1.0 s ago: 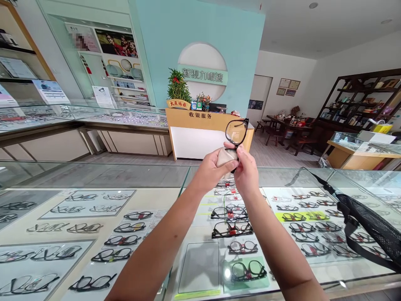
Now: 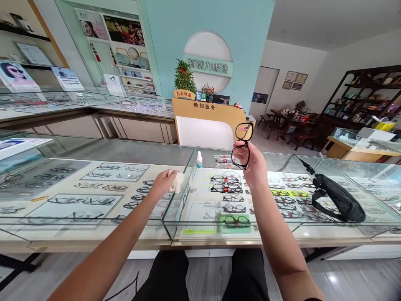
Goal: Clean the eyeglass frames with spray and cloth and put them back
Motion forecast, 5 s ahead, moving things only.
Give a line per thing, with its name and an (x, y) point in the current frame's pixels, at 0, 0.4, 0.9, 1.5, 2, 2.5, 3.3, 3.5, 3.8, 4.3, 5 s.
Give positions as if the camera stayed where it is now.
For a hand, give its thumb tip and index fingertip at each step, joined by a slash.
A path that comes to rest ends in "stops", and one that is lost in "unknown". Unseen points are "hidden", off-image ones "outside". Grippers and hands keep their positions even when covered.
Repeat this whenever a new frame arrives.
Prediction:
black-framed eyeglasses: (242, 144) (232, 172) (232, 193) (228, 149) (221, 111) (225, 116) (223, 117) (225, 117) (225, 117) (225, 114) (223, 112)
beige cleaning cloth: (177, 181) (154, 187) stops
left hand: (184, 170)/(179, 175) (163, 173)/(154, 176) (219, 203)/(214, 164) (216, 150)/(210, 136) (214, 113)/(201, 101) (216, 120)/(207, 109) (219, 121)/(208, 107) (221, 122)/(209, 107) (222, 122)/(209, 107) (217, 118)/(208, 106) (216, 118)/(206, 105)
right hand: (248, 142)/(239, 145) (238, 168)/(228, 178) (240, 180)/(229, 199) (251, 143)/(234, 157) (231, 122)/(239, 110) (236, 123)/(241, 113) (231, 125)/(238, 116) (232, 124)/(238, 116) (232, 124)/(237, 117) (233, 122)/(243, 107) (234, 122)/(241, 110)

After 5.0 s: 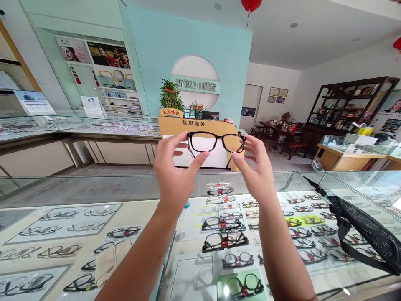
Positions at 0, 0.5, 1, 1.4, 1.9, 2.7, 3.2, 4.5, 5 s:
black-framed eyeglasses: (217, 142) (220, 144) (222, 150) (222, 153) (221, 155) (220, 154) (219, 153) (218, 193) (218, 194)
left hand: (207, 151)/(190, 134) (210, 154)/(196, 137) (215, 162)/(199, 144) (215, 161)/(199, 149) (221, 164)/(204, 149) (216, 164)/(200, 152) (216, 162)/(199, 148) (213, 201)/(200, 185) (214, 203)/(200, 185)
right hand: (234, 154)/(241, 136) (232, 155)/(243, 136) (231, 161)/(241, 142) (230, 165)/(239, 147) (231, 168)/(234, 152) (230, 165)/(235, 154) (230, 164)/(237, 150) (237, 186)/(231, 189) (237, 186)/(232, 193)

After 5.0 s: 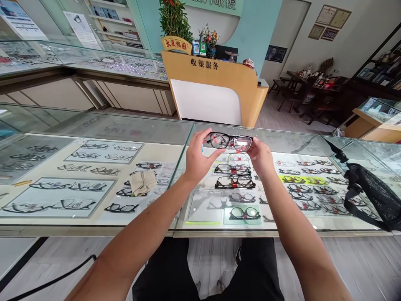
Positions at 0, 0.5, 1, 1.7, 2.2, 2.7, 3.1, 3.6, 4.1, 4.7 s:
black-framed eyeglasses: (230, 142) (236, 149) (236, 153) (228, 143) (226, 146) (233, 148) (231, 151) (232, 155) (235, 156) (235, 159)
left hand: (225, 150)/(211, 130) (230, 156)/(225, 135) (234, 162)/(230, 139) (231, 155)/(232, 152) (224, 149)/(223, 151) (223, 154)/(224, 153) (221, 153)/(223, 153) (222, 153)/(222, 151) (218, 154)/(217, 154) (218, 154)/(220, 154)
right hand: (252, 137)/(246, 143) (241, 149)/(239, 150) (238, 155)/(236, 157) (233, 149)/(231, 149) (228, 152)/(225, 155) (240, 146)/(241, 146) (239, 152)/(240, 151) (241, 154)/(245, 155) (248, 157)/(251, 159) (254, 152)/(249, 151)

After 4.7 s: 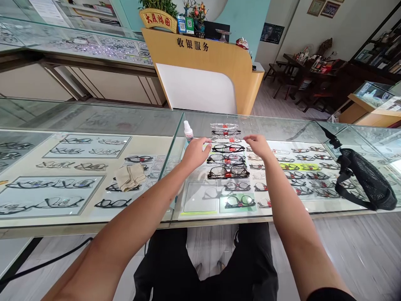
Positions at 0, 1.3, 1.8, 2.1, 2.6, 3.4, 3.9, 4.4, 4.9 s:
clear-framed eyeglasses: (227, 140) (229, 150) (229, 146) (225, 140) (219, 136) (217, 134) (223, 134) (202, 123) (213, 123)
left hand: (210, 144)/(212, 144) (227, 152)/(224, 153) (231, 152)/(228, 153) (226, 145)/(224, 146) (223, 141)/(221, 141) (216, 137)/(219, 139) (221, 142)/(222, 143) (206, 127)/(208, 128) (213, 133)/(214, 132)
right hand: (248, 141)/(243, 141) (238, 130)/(240, 139) (237, 128)/(238, 137) (234, 130)/(233, 131) (221, 141)/(225, 144) (237, 129)/(238, 130) (226, 142)/(230, 120) (233, 138)/(241, 127) (219, 144)/(224, 129)

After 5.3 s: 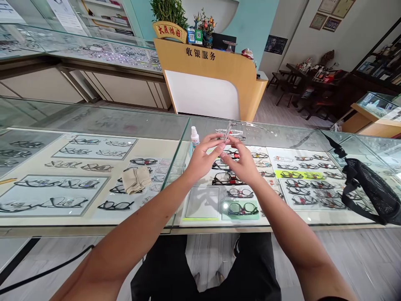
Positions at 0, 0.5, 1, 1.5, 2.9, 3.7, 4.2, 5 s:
small white spray bottle: (195, 137) (195, 137) (197, 138) (204, 146) (206, 146) (195, 136) stops
clear-framed eyeglasses: (228, 134) (240, 129) (242, 129) (231, 134) (235, 135) (242, 134) (246, 132) (243, 138)
left hand: (226, 143)/(229, 144) (201, 132)/(197, 124) (205, 141)/(201, 136) (194, 120)/(205, 152) (208, 129)/(209, 154) (202, 139)/(199, 136) (195, 135)/(185, 127) (136, 176)/(124, 186)
right hand: (221, 153)/(221, 137) (229, 145)/(226, 138) (238, 142)/(230, 137) (230, 148)/(222, 149) (237, 142)/(226, 142) (244, 137)/(233, 138) (248, 136)/(237, 135) (243, 141)/(233, 141)

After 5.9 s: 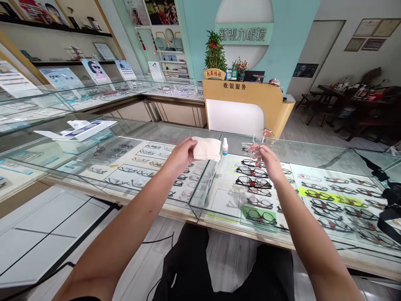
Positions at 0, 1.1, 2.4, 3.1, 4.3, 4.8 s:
beige cleaning cloth: (206, 149) (245, 143) stops
clear-framed eyeglasses: (259, 145) (254, 148) (249, 150) stops
left hand: (197, 143)/(192, 145) (244, 147)/(238, 147) (252, 146)/(251, 148) (252, 148)/(249, 146) (251, 150)/(252, 143) (246, 144)/(249, 142)
right hand: (259, 148)/(252, 149) (252, 149)/(247, 159) (249, 152)/(241, 163) (249, 151)/(242, 163) (251, 149)/(245, 163) (251, 150)/(245, 164)

